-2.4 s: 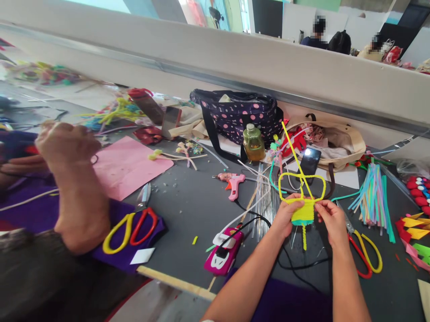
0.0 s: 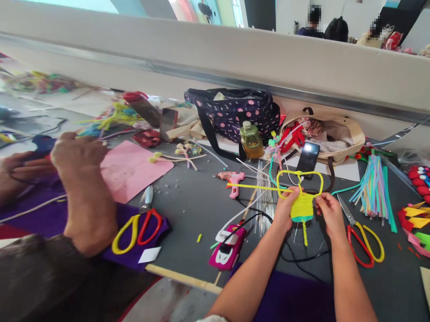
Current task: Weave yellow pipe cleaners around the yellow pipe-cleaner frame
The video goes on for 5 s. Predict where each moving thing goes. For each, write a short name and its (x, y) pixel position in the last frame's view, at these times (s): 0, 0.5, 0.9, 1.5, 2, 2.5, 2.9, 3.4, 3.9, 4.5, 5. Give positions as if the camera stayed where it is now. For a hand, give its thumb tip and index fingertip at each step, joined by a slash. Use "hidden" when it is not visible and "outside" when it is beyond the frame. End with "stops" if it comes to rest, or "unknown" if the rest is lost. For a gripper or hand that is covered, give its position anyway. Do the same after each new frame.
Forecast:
long yellow pipe cleaner: (267, 189) (267, 190) (267, 189) (267, 190) (266, 190) (265, 190) (265, 194) stops
left hand: (301, 190)/(301, 191) (301, 195)/(301, 190) (300, 194)/(300, 190) (305, 195)/(301, 191) (303, 194)/(300, 191) (302, 194)/(300, 191) (307, 195)/(305, 194) (308, 195)/(305, 195) (306, 196)/(303, 195) (304, 194)/(303, 194) (307, 196)/(304, 196)

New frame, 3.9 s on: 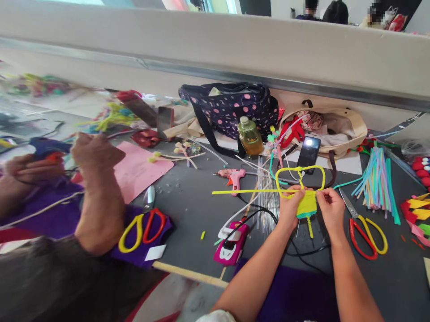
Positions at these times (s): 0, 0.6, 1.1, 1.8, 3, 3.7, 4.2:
long yellow pipe cleaner: (262, 191) (267, 189) (265, 190) (260, 195) (278, 182) (276, 183) (274, 184)
right hand: (318, 192)/(319, 197) (320, 192)/(318, 194) (318, 192)/(317, 193) (318, 191)/(317, 196) (319, 196)/(319, 193) (323, 192)/(322, 189) (325, 194)/(323, 195)

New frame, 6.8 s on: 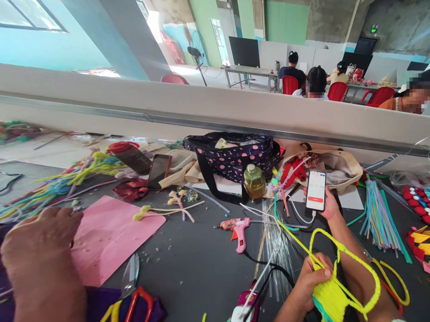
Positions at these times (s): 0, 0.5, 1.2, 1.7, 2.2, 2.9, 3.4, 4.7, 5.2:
yellow woven pipe-cleaner frame: (333, 288) (331, 290) (329, 285) (324, 258) (327, 249) (333, 243) (332, 247) (341, 247) (330, 242)
long yellow pipe cleaner: (304, 248) (304, 248) (303, 251) (296, 243) (298, 239) (307, 232) (307, 233) (316, 233) (316, 229)
left hand: (331, 275)/(328, 274) (329, 273)/(326, 272) (328, 268)/(324, 266) (324, 249)/(319, 248) (326, 243)/(319, 240) (325, 235)/(323, 234) (321, 235)/(321, 236) (319, 233)/(323, 230) (332, 245)/(326, 233)
right hand: (326, 185)/(312, 183) (323, 185)/(315, 187) (329, 191)/(329, 185) (355, 239)/(348, 237) (343, 238)/(341, 235) (348, 232)/(347, 236) (351, 239)/(348, 242) (354, 238)/(349, 233) (361, 235)/(353, 230)

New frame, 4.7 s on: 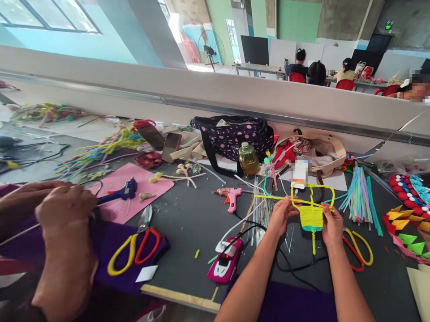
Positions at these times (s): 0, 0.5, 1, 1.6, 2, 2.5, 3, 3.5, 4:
yellow woven pipe-cleaner frame: (311, 213) (303, 209) (296, 204) (296, 205) (296, 207) (295, 207) (302, 215) (311, 228) (309, 231)
long yellow pipe cleaner: (291, 200) (292, 198) (340, 192) (322, 202) (321, 201) (325, 204) (358, 217) (330, 229) (329, 227)
left hand: (292, 198)/(298, 199) (301, 207)/(300, 201) (293, 203)/(294, 195) (297, 205)/(294, 197) (291, 197)/(295, 199) (291, 197)/(293, 199) (304, 207)/(302, 203) (317, 223)/(314, 218) (316, 226)/(313, 221)
right hand: (324, 207)/(322, 205) (331, 205)/(327, 203) (375, 212)/(366, 213) (355, 206)/(350, 208) (356, 206)/(351, 209) (360, 206)/(353, 207) (339, 205)/(334, 204) (327, 206)/(327, 204) (327, 207)/(325, 205)

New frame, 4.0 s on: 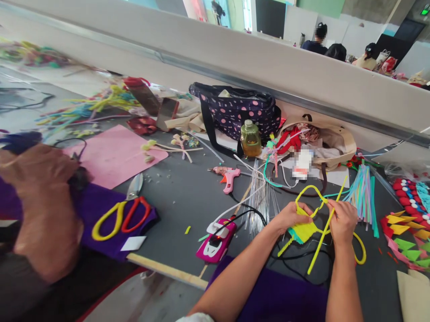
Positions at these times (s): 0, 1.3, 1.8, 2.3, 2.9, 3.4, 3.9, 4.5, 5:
yellow woven pipe-cleaner frame: (307, 225) (304, 230) (299, 210) (304, 205) (308, 208) (311, 212) (309, 221) (302, 238) (295, 269)
long yellow pipe cleaner: (328, 224) (318, 219) (347, 235) (344, 234) (340, 242) (346, 241) (351, 248) (343, 265) outside
left hand: (315, 222)/(312, 216) (316, 228)/(314, 221) (304, 203)/(302, 199) (299, 194)/(301, 194) (286, 187)/(286, 182) (298, 181)/(302, 177) (286, 190)/(294, 188) (278, 206)/(283, 202) (274, 224)/(284, 224)
right hand: (329, 204)/(327, 202) (320, 198)/(316, 193) (338, 200)/(337, 195) (324, 202)/(322, 199) (315, 210)/(314, 213) (318, 211)/(315, 212) (317, 220)/(316, 218) (310, 237)/(309, 234) (306, 273)/(305, 265)

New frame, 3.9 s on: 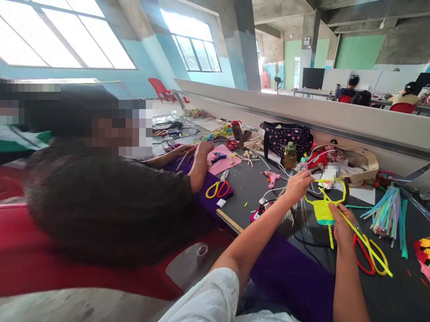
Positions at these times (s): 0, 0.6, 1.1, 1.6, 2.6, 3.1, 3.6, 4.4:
yellow woven pipe-cleaner frame: (324, 207) (317, 216) (309, 233) (325, 257) (312, 249) (292, 248) (294, 233) (320, 265)
long yellow pipe cleaner: (358, 234) (349, 245) (345, 285) outside outside (356, 318) (346, 306) outside
left hand: (309, 182)/(315, 182) (301, 189)/(305, 188) (298, 200)/(304, 203) (308, 245)/(318, 245) (308, 263)/(315, 253) (287, 248)/(290, 244) (288, 233)/(291, 231) (311, 257)/(318, 255)
right hand: (330, 205)/(330, 208) (322, 215)/(323, 217) (316, 233)/(317, 235) (334, 267)/(333, 259) (322, 275)/(322, 263) (349, 298)/(351, 283) (357, 293)/(352, 288) (329, 269)/(327, 268)

